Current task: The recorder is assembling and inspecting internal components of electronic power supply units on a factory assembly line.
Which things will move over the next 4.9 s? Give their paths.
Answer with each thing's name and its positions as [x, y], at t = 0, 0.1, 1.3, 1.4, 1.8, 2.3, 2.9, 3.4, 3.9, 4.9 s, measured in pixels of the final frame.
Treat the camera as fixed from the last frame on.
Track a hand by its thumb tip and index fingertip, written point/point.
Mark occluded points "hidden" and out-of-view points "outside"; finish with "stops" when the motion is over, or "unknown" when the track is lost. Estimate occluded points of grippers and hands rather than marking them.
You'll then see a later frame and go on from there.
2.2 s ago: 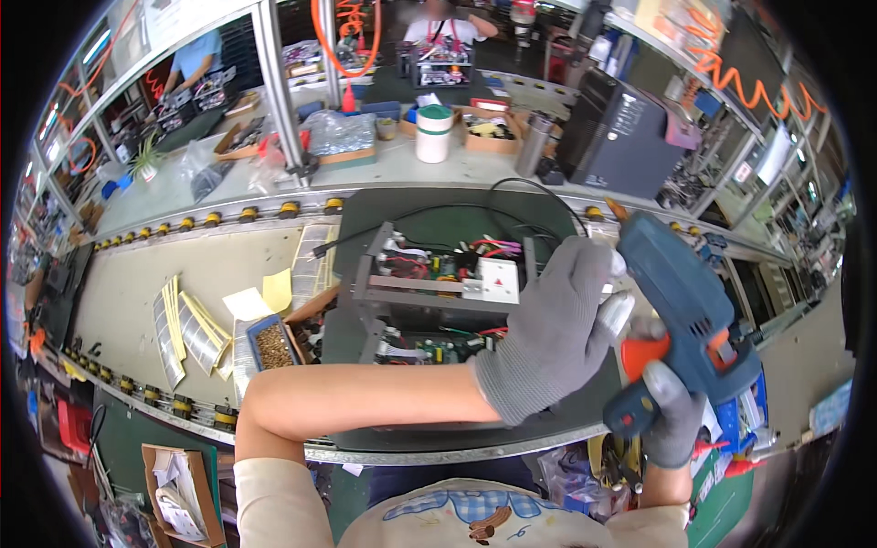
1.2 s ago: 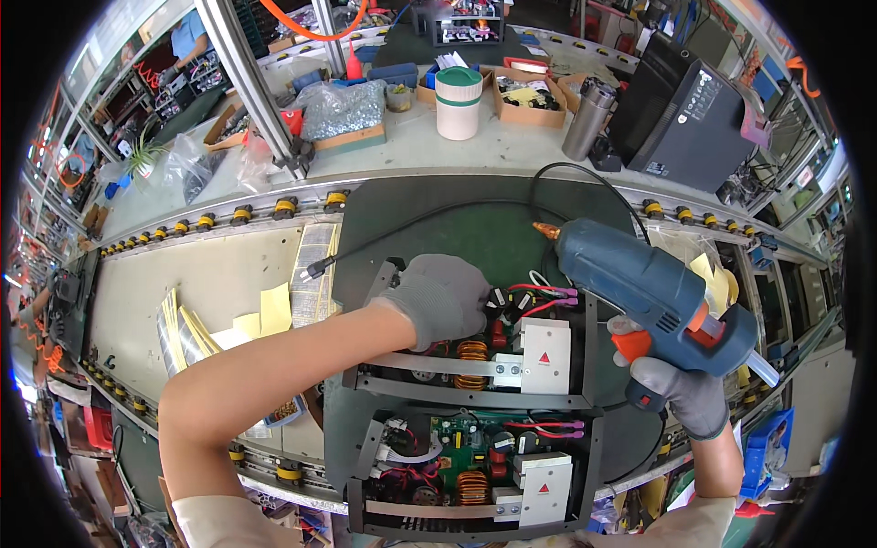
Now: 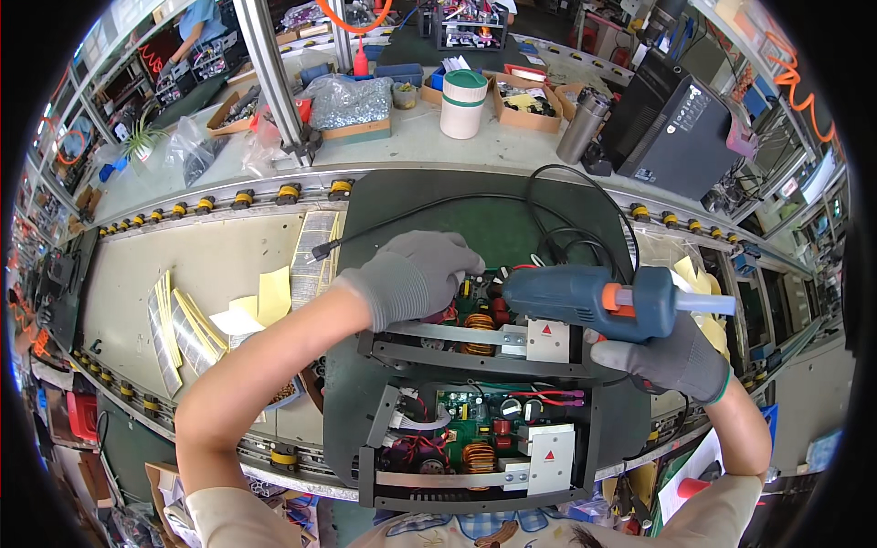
blue hot glue gun: [589, 297] [573, 297] [647, 335] [654, 363] [617, 436] [609, 442] [566, 448] stops
left hand: [453, 274]/[474, 266] [440, 274]/[467, 259] [457, 415]/[480, 397] [453, 419]/[477, 400] [454, 425]/[488, 417] [468, 421]/[494, 405] [429, 411]/[455, 381] [483, 383]/[490, 367] [486, 393]/[494, 378] [471, 423]/[474, 417]
right hand: [598, 356]/[601, 318] [585, 354]/[593, 313] [643, 407]/[650, 351] [652, 438]/[655, 380] [620, 500]/[638, 438] [613, 502]/[633, 451] [582, 495]/[593, 456] [577, 496]/[592, 462] stops

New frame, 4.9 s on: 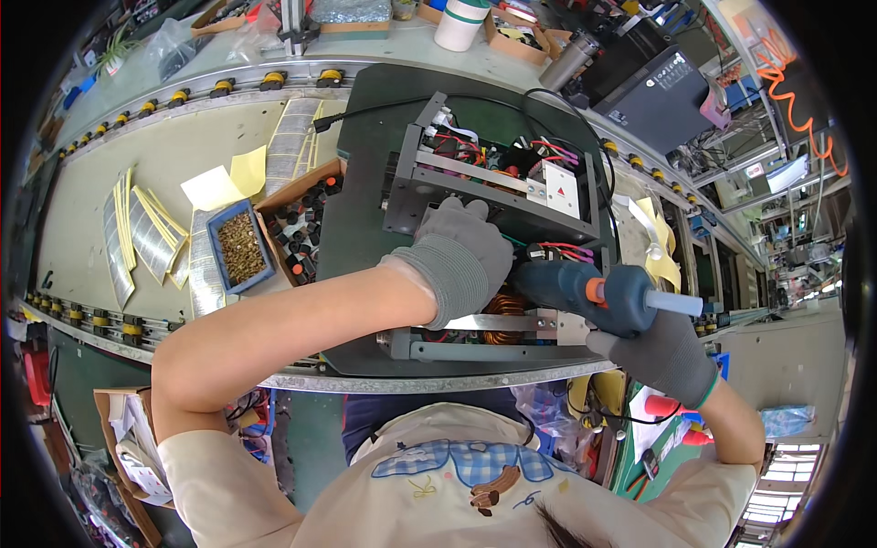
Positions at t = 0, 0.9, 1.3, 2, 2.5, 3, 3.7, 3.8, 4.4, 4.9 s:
blue hot glue gun: [578, 289] [574, 283] [575, 283] [705, 331] [723, 396] [704, 439] [692, 419] [681, 416] [697, 420] [697, 420]
red squeeze bottle: [660, 406] [660, 406] [660, 406] [660, 406] [660, 406] [660, 406] [660, 406] [660, 406] [631, 371] [672, 391]
left hand: [476, 275]/[476, 272] [477, 274]/[472, 264] [477, 280]/[472, 262] [594, 305]/[596, 275] [705, 347]/[707, 333] [683, 344]/[672, 332] [668, 285]/[637, 243] [660, 295]/[624, 246] [568, 319]/[542, 246] [354, 208]/[353, 188]
right hand: [596, 339]/[611, 313] [591, 334]/[606, 300] [592, 334]/[613, 301] [686, 371]/[678, 338] [670, 414]/[685, 398] [693, 440]/[693, 439] [677, 418]/[677, 419] [667, 414]/[669, 417] [635, 388]/[650, 371] [676, 388]/[684, 394]

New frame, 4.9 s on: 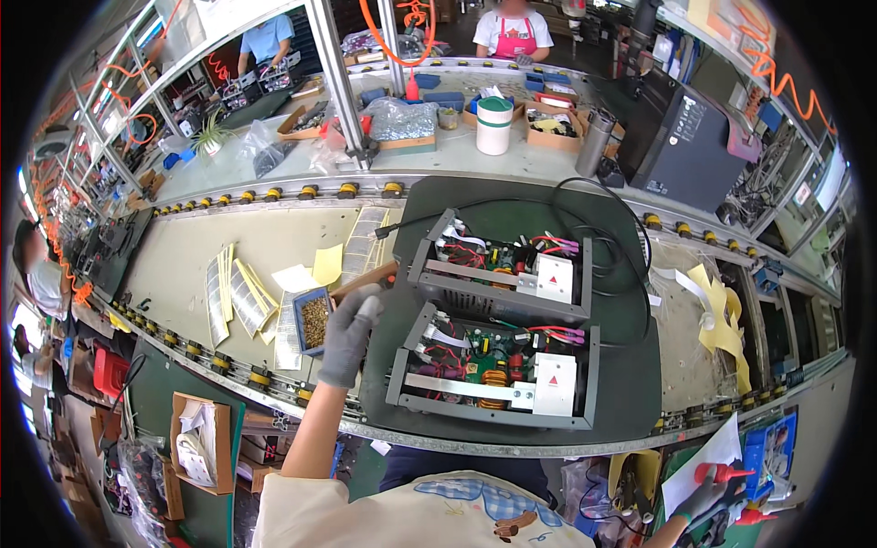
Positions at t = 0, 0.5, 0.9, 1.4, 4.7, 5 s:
open power supply unit: [500, 271] [511, 274] [537, 280] [551, 281] [491, 286] [491, 286]
open power supply unit: [496, 373] [504, 375] [535, 380] [541, 387] [475, 402] [475, 402]
red pneumatic screwdriver: hidden hidden hidden hidden [632, 17] [699, 130]
dark green work pallet: [518, 308] [519, 300] [541, 301] [544, 317] [496, 311] [496, 311]
left hand: [370, 302]/[375, 288] [416, 310]/[423, 300] [455, 308]/[454, 304] [458, 294]/[464, 292] [323, 328]/[326, 321] [307, 313]/[311, 310]
right hand: [718, 470]/[729, 474] [641, 332]/[624, 321] [638, 290]/[622, 305] [647, 285]/[625, 292] [607, 7]/outside [698, 113]/[684, 88]

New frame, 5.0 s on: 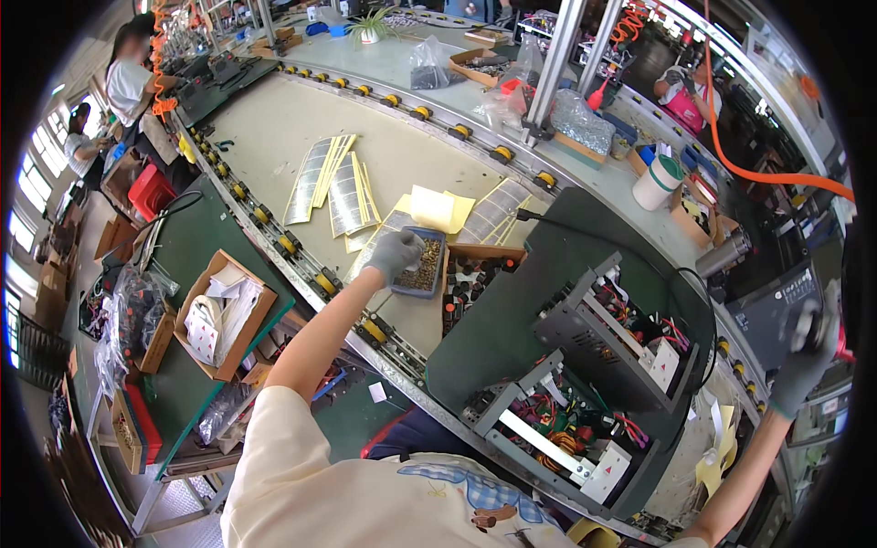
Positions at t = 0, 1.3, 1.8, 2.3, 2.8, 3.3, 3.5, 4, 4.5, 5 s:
red pneumatic screwdriver: [819, 329] [789, 440] [792, 387] [785, 372] [782, 369] [774, 365] [772, 367] [768, 356] [760, 349] [761, 341]
small brass screw: hidden hidden hidden [696, 335] [725, 308] [710, 324] [707, 329] [707, 325] [698, 331] [697, 327]
left hand: [415, 250]/[419, 249] [570, 248]/[574, 249] [696, 329]/[683, 347] [701, 323]/[688, 339] [700, 289]/[691, 305] [633, 307]/[610, 294] [636, 310]/[620, 304] [661, 312]/[650, 312] [645, 327]/[643, 329] [644, 330]/[645, 327]
right hand: [827, 320]/[828, 291] [791, 441]/[802, 401] [803, 390]/[808, 357] [794, 375]/[800, 345] [793, 374]/[806, 343] [786, 365]/[790, 339] [784, 365]/[786, 340] [779, 355]/[780, 332] [771, 345]/[770, 324] [771, 332]/[769, 313]

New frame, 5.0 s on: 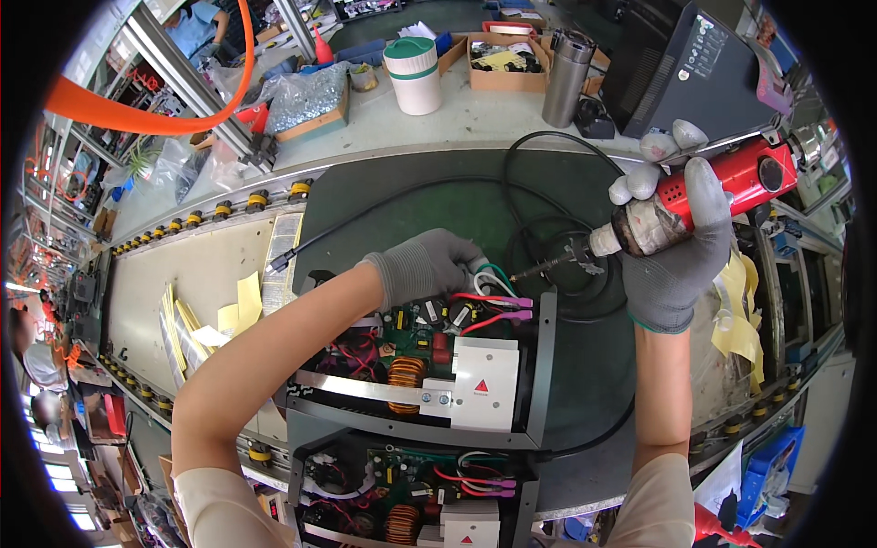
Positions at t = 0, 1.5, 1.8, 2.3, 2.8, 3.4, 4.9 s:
red pneumatic screwdriver: [691, 203] [686, 199] [685, 190] [649, 163] [621, 157] [617, 168] [541, 195]
right hand: [703, 175]/[675, 132] [701, 170]/[670, 124] [693, 164]/[664, 119] [628, 148]/[603, 115] [586, 158]/[566, 125] [566, 181]/[553, 139] [477, 244]/[477, 177]

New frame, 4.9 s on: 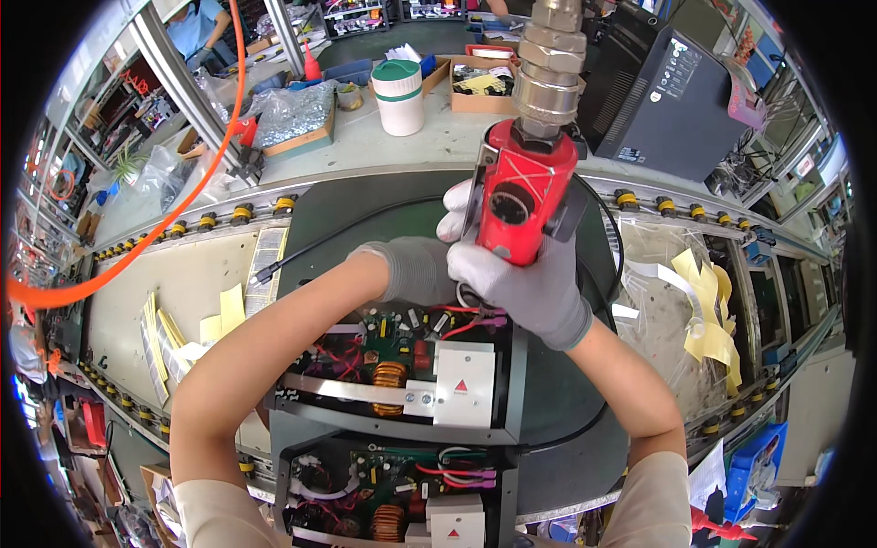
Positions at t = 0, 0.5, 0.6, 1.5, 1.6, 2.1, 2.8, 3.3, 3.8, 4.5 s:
open power supply unit: [400, 370] [400, 370] [400, 370] [400, 370] [400, 370] [400, 370] [400, 370] [388, 367] [422, 312] [420, 316]
red pneumatic screwdriver: [518, 212] [740, 293] [760, 424] outside outside outside outside outside [701, 474] [704, 461]
small brass screw: hidden hidden hidden hidden [411, 508] [398, 497] outside outside [491, 450] [516, 458]
left hand: [459, 297]/[471, 289] [448, 285]/[433, 275] [426, 283]/[421, 268] [382, 506]/[408, 492] [381, 502]/[399, 486] [376, 490]/[410, 488] [379, 482]/[413, 475] [418, 453]/[407, 415] [442, 381]/[452, 356] [436, 405]/[434, 402]
right hand: [460, 257]/[461, 196] [730, 259]/[718, 153] [786, 401]/[819, 270] outside/[746, 541] outside/[744, 543] outside outside outside/[755, 534] [733, 484]/[752, 418] [740, 465]/[757, 398]

